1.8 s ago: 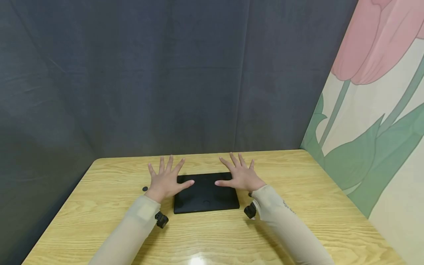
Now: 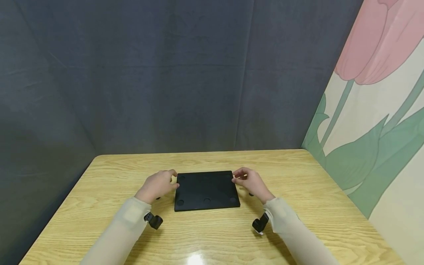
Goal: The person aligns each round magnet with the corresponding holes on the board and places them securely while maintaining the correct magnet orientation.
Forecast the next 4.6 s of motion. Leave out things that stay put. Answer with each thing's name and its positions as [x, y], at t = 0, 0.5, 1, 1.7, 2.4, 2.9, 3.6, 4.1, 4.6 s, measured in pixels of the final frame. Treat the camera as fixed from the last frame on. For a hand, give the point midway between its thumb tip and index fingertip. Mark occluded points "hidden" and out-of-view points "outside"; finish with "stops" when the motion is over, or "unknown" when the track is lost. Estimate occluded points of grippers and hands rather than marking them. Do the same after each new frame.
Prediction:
left hand: [183, 181] [183, 181] [183, 180] [183, 181] [182, 178] [166, 169] [149, 167] [149, 171] [151, 175]

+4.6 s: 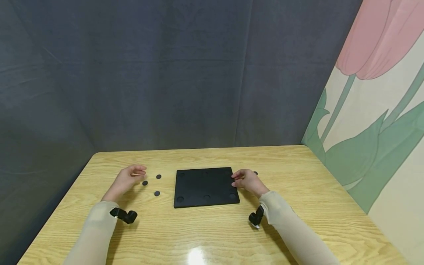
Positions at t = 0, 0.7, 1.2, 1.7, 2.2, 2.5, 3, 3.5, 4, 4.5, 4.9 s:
small round black magnet: [145, 183] [145, 183] [145, 183] [145, 183] [145, 183] [145, 183] [145, 183] [145, 183] [145, 183] [148, 180] [161, 178]
left hand: [150, 172] [152, 181] [150, 184] [150, 184] [150, 185] [150, 185] [150, 184] [150, 185] [150, 184] [154, 181] [165, 179]

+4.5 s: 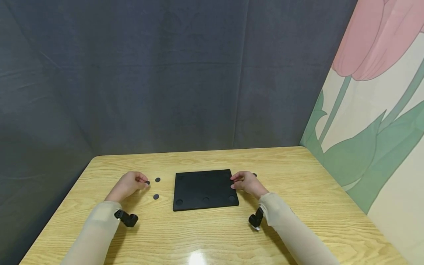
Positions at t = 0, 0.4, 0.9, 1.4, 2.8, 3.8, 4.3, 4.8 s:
small round black magnet: [147, 183] [160, 180] [171, 183] [177, 191] [180, 200] stops
left hand: [153, 184] [164, 182] [176, 185] [181, 192] [185, 202] stops

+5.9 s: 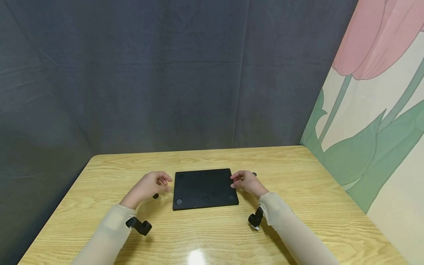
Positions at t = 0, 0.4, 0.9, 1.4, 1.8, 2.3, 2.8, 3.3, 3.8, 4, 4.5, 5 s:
left hand: [175, 185] [169, 183] [165, 185] [163, 188] [163, 192] [162, 195] stops

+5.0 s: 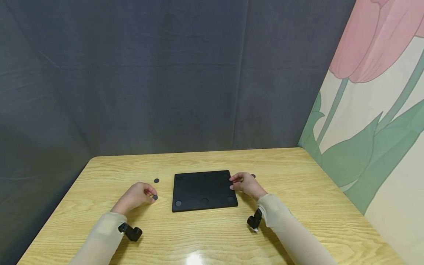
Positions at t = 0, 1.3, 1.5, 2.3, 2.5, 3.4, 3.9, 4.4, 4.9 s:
small round black magnet: [155, 197] [155, 197] [155, 197] [157, 197] [159, 194] [171, 183] [177, 179] stops
left hand: [160, 199] [160, 200] [160, 200] [162, 199] [164, 197] [175, 185] [182, 180] [184, 178] [185, 178]

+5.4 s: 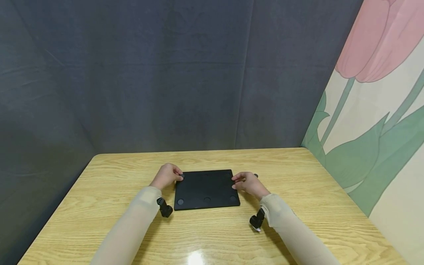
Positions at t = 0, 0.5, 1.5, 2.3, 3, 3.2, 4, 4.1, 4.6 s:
left hand: [187, 177] [187, 177] [187, 178] [187, 177] [187, 177] [187, 177] [173, 169] [171, 169] [163, 172]

